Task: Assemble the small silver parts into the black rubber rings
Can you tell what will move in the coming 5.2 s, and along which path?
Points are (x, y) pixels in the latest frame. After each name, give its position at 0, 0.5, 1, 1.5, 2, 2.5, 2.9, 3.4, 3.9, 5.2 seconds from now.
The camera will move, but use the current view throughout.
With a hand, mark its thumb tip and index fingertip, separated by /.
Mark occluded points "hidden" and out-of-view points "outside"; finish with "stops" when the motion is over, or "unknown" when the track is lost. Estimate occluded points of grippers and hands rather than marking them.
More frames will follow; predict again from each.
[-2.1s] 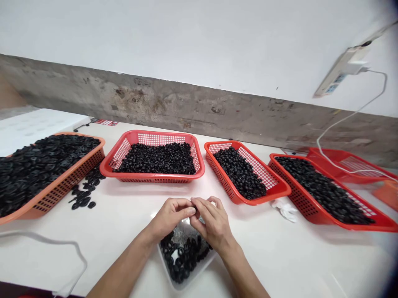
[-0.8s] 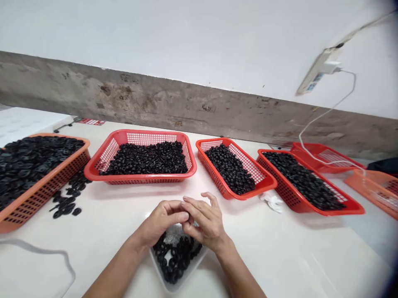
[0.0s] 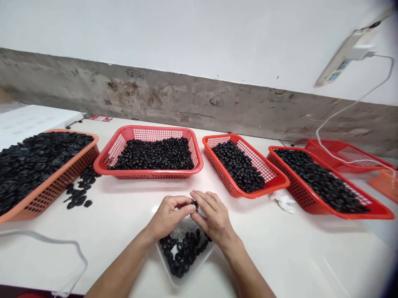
left hand: (196, 207)/(201, 210) (196, 205)/(200, 207) (193, 204)/(197, 203) (196, 206)/(201, 205) (195, 205)/(201, 202) (197, 207)/(203, 206) (197, 205)/(204, 207) (194, 202)/(200, 202) (194, 201)/(200, 202) (194, 200)/(200, 198)
right hand: (193, 207)/(190, 194) (192, 211)/(188, 194) (193, 208)/(190, 191) (199, 203)/(190, 201) (192, 207)/(190, 191) (195, 206)/(193, 191) (195, 207)/(194, 191) (195, 209)/(192, 192) (191, 207)/(191, 190) (199, 201)/(192, 197)

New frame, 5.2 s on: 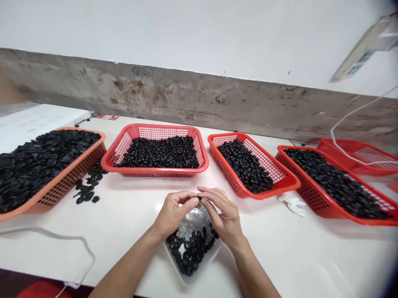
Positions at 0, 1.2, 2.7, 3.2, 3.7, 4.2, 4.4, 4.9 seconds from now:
right hand: (204, 200)/(197, 196) (205, 200)/(200, 198) (199, 204)/(196, 194) (203, 203)/(196, 194) (196, 205)/(195, 192) (198, 205)/(196, 193) stops

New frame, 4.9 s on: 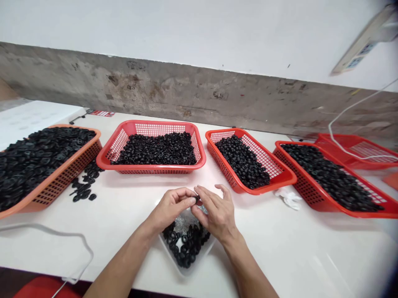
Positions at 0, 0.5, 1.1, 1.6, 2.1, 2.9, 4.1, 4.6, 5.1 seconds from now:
black rubber ring: (197, 198) (195, 200) (197, 206) hidden hidden hidden hidden hidden hidden
left hand: (198, 200)/(201, 198) (198, 199)/(202, 199) (177, 175)/(180, 180) (179, 179)/(178, 183) (173, 177)/(173, 181) (173, 180)/(172, 180) (167, 186)/(173, 181) stops
right hand: (196, 201)/(194, 188) (194, 202)/(190, 191) (193, 208)/(191, 199) (294, 182)/(294, 170) (249, 202)/(243, 216) (231, 201)/(232, 215) (228, 203)/(231, 215) stops

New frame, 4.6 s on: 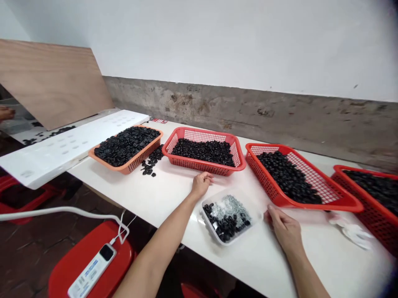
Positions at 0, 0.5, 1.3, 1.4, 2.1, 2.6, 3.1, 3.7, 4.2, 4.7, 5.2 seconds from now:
left hand: (207, 182)/(212, 179) (207, 180)/(212, 178) (208, 180)/(212, 178) (209, 179)/(212, 178) (209, 178)/(211, 176) (208, 178)/(208, 170) (209, 177)/(208, 173) (216, 175)/(215, 175) (220, 174)/(220, 175) (227, 182)/(229, 177) (228, 183)/(228, 180)
right hand: (267, 208)/(267, 221) (266, 208)/(267, 221) (265, 207)/(267, 221) (266, 207)/(267, 221) (266, 207)/(267, 221) (266, 207)/(266, 221) (267, 207)/(263, 214) (258, 210)/(255, 210) (230, 213)/(228, 213) (224, 191)/(226, 196) (226, 192)/(227, 199)

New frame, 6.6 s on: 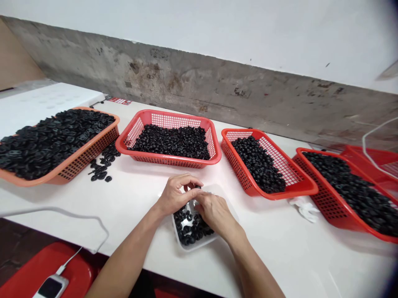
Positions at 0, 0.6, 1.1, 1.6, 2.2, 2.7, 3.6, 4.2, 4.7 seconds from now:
small silver part: hidden (205, 193) (204, 190) (203, 187) (207, 190) (207, 194) (208, 198) (208, 200) (207, 201)
left hand: (202, 190)/(203, 188) (203, 191)/(204, 192) (201, 191)/(206, 189) (201, 188)/(205, 186) (202, 193)/(205, 194) (202, 192)/(206, 193) (206, 198)/(206, 206) (200, 197)/(202, 200) (202, 202)/(209, 201)
right hand: (201, 204)/(193, 200) (204, 189)/(199, 193) (207, 185)/(200, 185) (207, 185)/(202, 183) (212, 190)/(208, 195) (210, 194)/(203, 192) (215, 199)/(209, 197) (214, 196)/(207, 192) (212, 202)/(204, 202)

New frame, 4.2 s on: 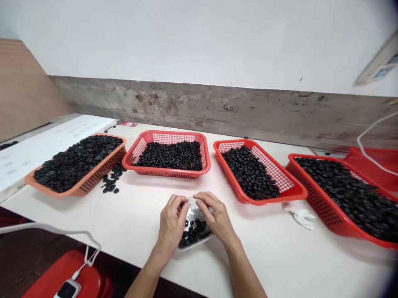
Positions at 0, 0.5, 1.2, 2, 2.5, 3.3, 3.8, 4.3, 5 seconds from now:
black rubber ring: hidden hidden (189, 207) (181, 202) (187, 191) (185, 195) (180, 188) (179, 185) (179, 184)
left hand: (187, 203)/(190, 206) (188, 206)/(194, 206) (190, 211)/(192, 198) (183, 205)/(181, 196) (189, 192)/(190, 189) (185, 194)/(188, 193) (182, 188)/(185, 187) (179, 184)/(184, 183) (179, 185)/(181, 183)
right hand: (199, 201)/(193, 198) (196, 206)/(191, 207) (201, 205)/(197, 206) (196, 211)/(183, 198) (193, 219)/(186, 224) (189, 214)/(187, 214) (184, 187)/(176, 185) (183, 184)/(177, 184) (225, 161)/(252, 147)

